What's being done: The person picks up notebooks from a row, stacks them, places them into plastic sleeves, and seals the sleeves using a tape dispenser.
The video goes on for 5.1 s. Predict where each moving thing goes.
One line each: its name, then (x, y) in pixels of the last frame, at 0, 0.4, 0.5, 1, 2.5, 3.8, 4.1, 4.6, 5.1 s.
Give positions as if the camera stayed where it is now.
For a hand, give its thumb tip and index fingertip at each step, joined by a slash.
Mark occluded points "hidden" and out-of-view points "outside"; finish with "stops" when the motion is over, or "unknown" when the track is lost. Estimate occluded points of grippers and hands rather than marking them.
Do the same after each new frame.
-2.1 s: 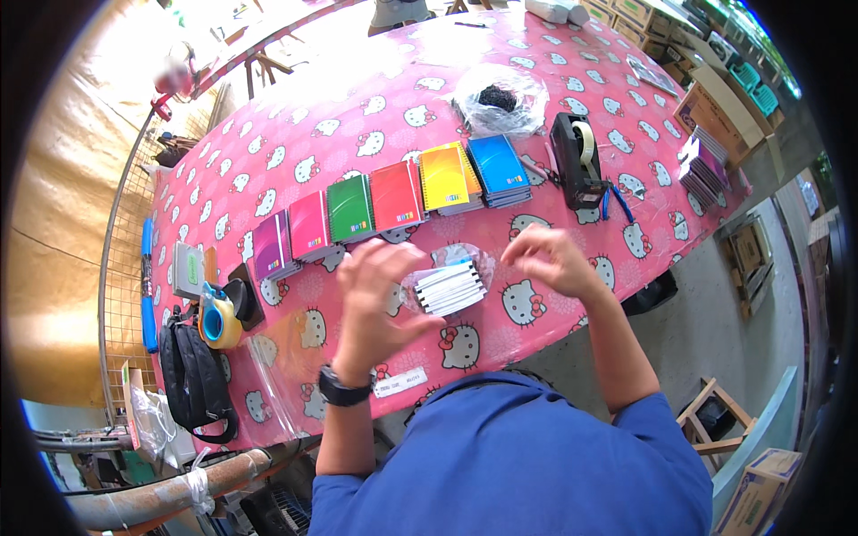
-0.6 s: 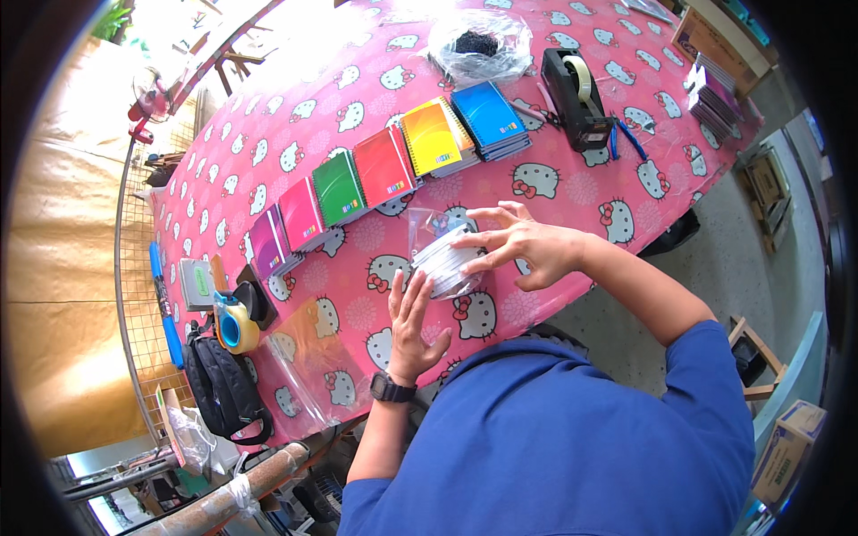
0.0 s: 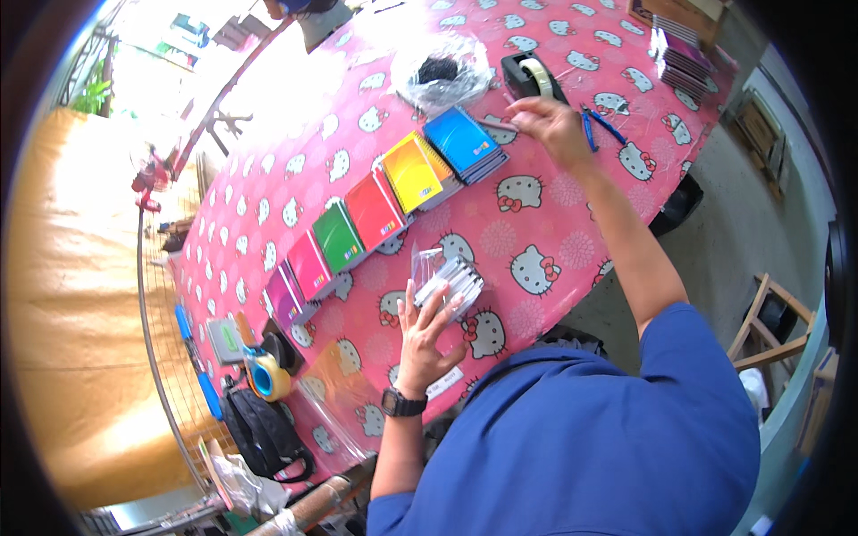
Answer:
left hand: (464, 345)/(464, 298) (461, 345)/(461, 298) (462, 345)/(464, 297) (472, 345)/(468, 295) (448, 287)/(439, 264) (451, 288)/(421, 254) (451, 280)/(439, 255) (443, 271)/(439, 262) (442, 291)/(417, 254)
right hand: (525, 129)/(520, 122) (559, 117)/(564, 124) (563, 134)/(565, 141) (432, 298)/(453, 285) (636, 372)/(639, 374) (617, 386)/(618, 390) (621, 390)/(623, 394) (450, 269)/(438, 244) (472, 299)/(438, 264)

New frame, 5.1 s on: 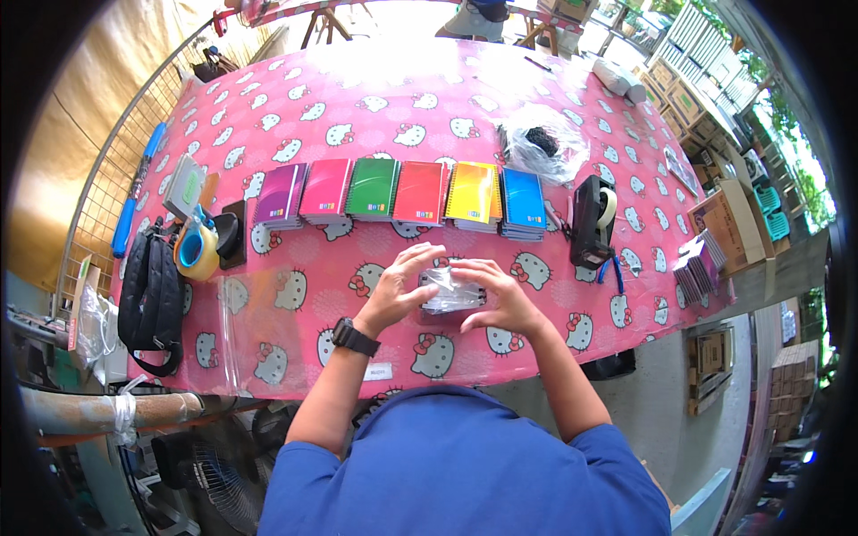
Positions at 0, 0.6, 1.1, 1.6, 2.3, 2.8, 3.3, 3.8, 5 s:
plastic-wrapped notebook bundle: (452, 289) (453, 294) (452, 304) (450, 306) (451, 308) (467, 314) (554, 313) (659, 280) (675, 281)
left hand: (443, 297)/(442, 253) (450, 294)/(447, 276) (453, 325)/(448, 295) (461, 357)/(460, 312) (451, 358)/(465, 312) (445, 347)/(482, 310) (563, 303)/(557, 231) (517, 299)/(502, 263) (247, 396)/(245, 391)
right hand: (461, 319)/(456, 274) (453, 307)/(466, 284) (452, 292)/(469, 294) (609, 237)/(605, 243) (456, 301)/(476, 286) (462, 301)/(470, 300) (566, 322)/(580, 287) (659, 284)/(647, 293) (297, 364)/(297, 365)

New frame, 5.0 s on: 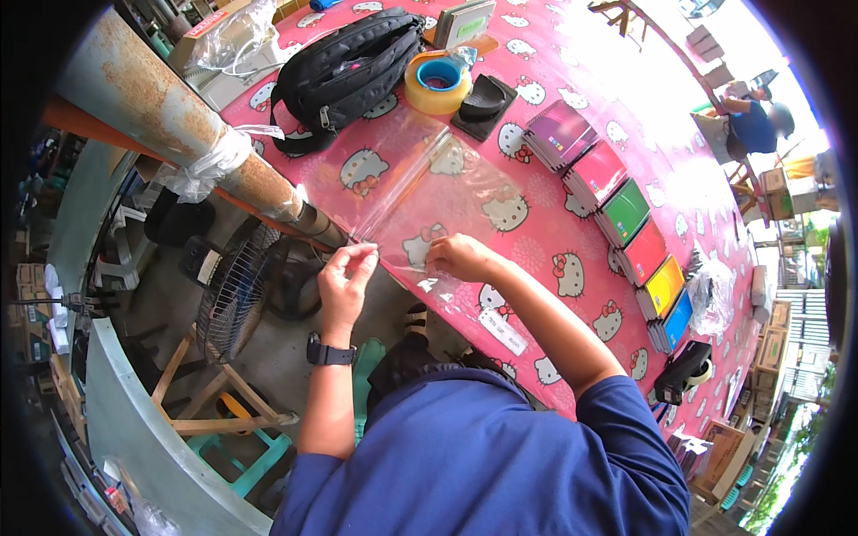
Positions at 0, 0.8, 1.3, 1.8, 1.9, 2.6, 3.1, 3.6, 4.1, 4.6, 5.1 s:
clear plastic sleeve: (436, 201) (447, 205) (459, 200) (536, 322) (551, 326) (571, 330) (567, 329) (691, 429) (550, 312) (561, 335) (561, 335)
clear plastic sleeve: hidden hidden (453, 206) (536, 320) (551, 325) (568, 327) (563, 323) (394, 162) (388, 178) (394, 154) (389, 162)
left hand: (371, 255)/(372, 248) (425, 243)/(416, 237) (432, 256)/(418, 205) (454, 213)/(449, 185) (437, 206)/(420, 174) (529, 322)/(524, 301) (550, 315)/(534, 316) (349, 150)/(323, 147) (529, 304)/(547, 266) (407, 147)/(394, 127) (481, 181)/(484, 160)
right hand: (435, 266)/(432, 265) (446, 248)/(450, 249) (516, 194)/(512, 190) (580, 387)/(586, 386) (585, 393)/(591, 394) (534, 359)/(553, 336) (542, 329)/(548, 324) (708, 453)/(706, 452) (580, 335)/(597, 320) (572, 204)/(579, 189) (544, 156)/(545, 153)

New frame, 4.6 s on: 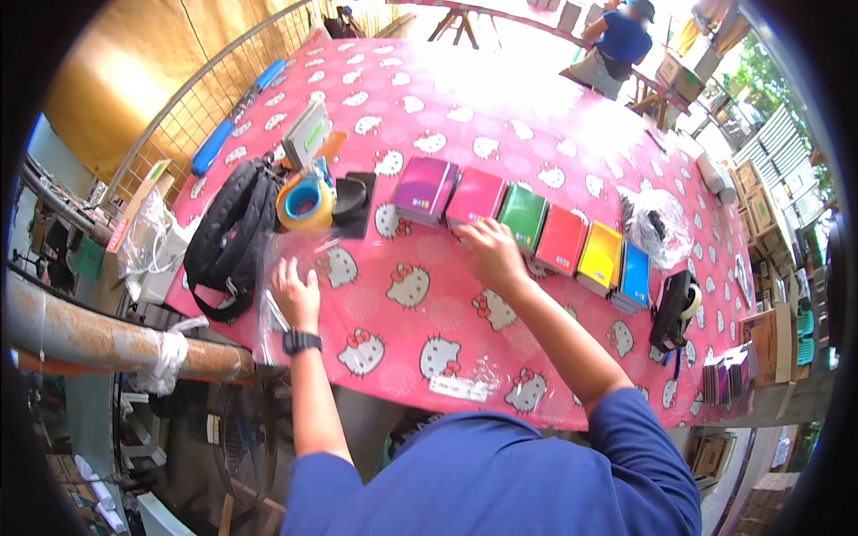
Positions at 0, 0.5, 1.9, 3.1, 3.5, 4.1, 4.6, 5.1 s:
stack of multicolored spiral notebooks: hidden (417, 195) (512, 342) stops
left hand: (313, 273)/(296, 261) (371, 280)/(365, 260) (516, 348)/(506, 334) (508, 347)/(502, 334) (512, 342)/(505, 335) (512, 346)/(499, 331) (512, 345)/(499, 329) (507, 349)/(495, 326)
right hand: (466, 247)/(464, 231) (427, 217)/(427, 213) (546, 276)/(553, 259) (548, 280)/(562, 260) (567, 266)/(568, 258) (572, 287)/(585, 264) (597, 283)/(597, 267) (572, 305)/(589, 282)

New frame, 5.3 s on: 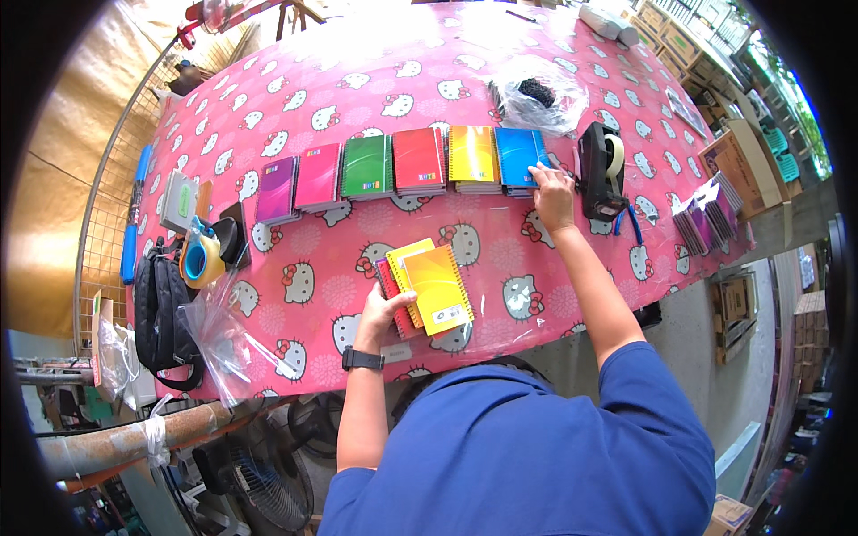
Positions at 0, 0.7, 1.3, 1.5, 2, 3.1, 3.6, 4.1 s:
clear plastic sleeve: (476, 285) (476, 285) (476, 285) (476, 285) (476, 285) (462, 273) (449, 257) (448, 272)
stack of multicolored spiral notebooks: (428, 288) (434, 281) (443, 287) (445, 291) (455, 283) (449, 266) (462, 247) (466, 255)
left hand: (413, 291)/(400, 276) (404, 277)/(412, 269) (444, 317)/(420, 256) (447, 315)/(423, 268) (459, 303)/(437, 267) (466, 286)/(419, 254) (482, 264)/(431, 245) (412, 290)/(392, 277)
right hand: (533, 186)/(530, 167) (439, 265)/(457, 230) (441, 317)/(453, 253) (444, 320)/(454, 260) (480, 299)/(490, 253) (485, 287)/(480, 275) (483, 248)/(479, 220) (476, 257)/(466, 226)

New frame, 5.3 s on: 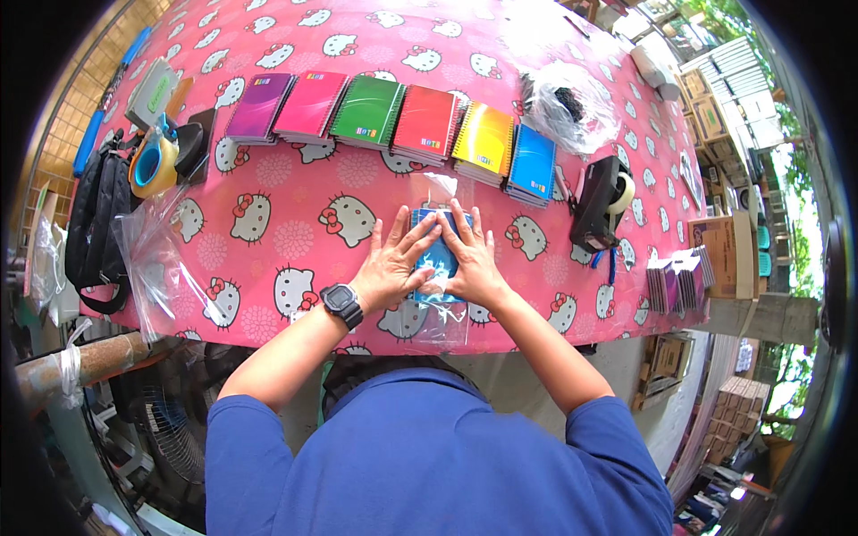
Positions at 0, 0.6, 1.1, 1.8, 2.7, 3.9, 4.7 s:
clear plastic sleeve: (437, 260) (435, 255) (433, 251) (439, 249) (443, 239) stops
stack of multicolored spiral notebooks: (437, 256) (436, 253) (436, 251) (441, 260) (453, 254) (453, 256) (460, 259)
right hand: (421, 293)/(438, 215) (618, 220)/(634, 224) (551, 235)/(555, 230) (477, 301)/(476, 260) (493, 300)/(469, 276) (546, 212)/(538, 215) (499, 230)/(493, 222)

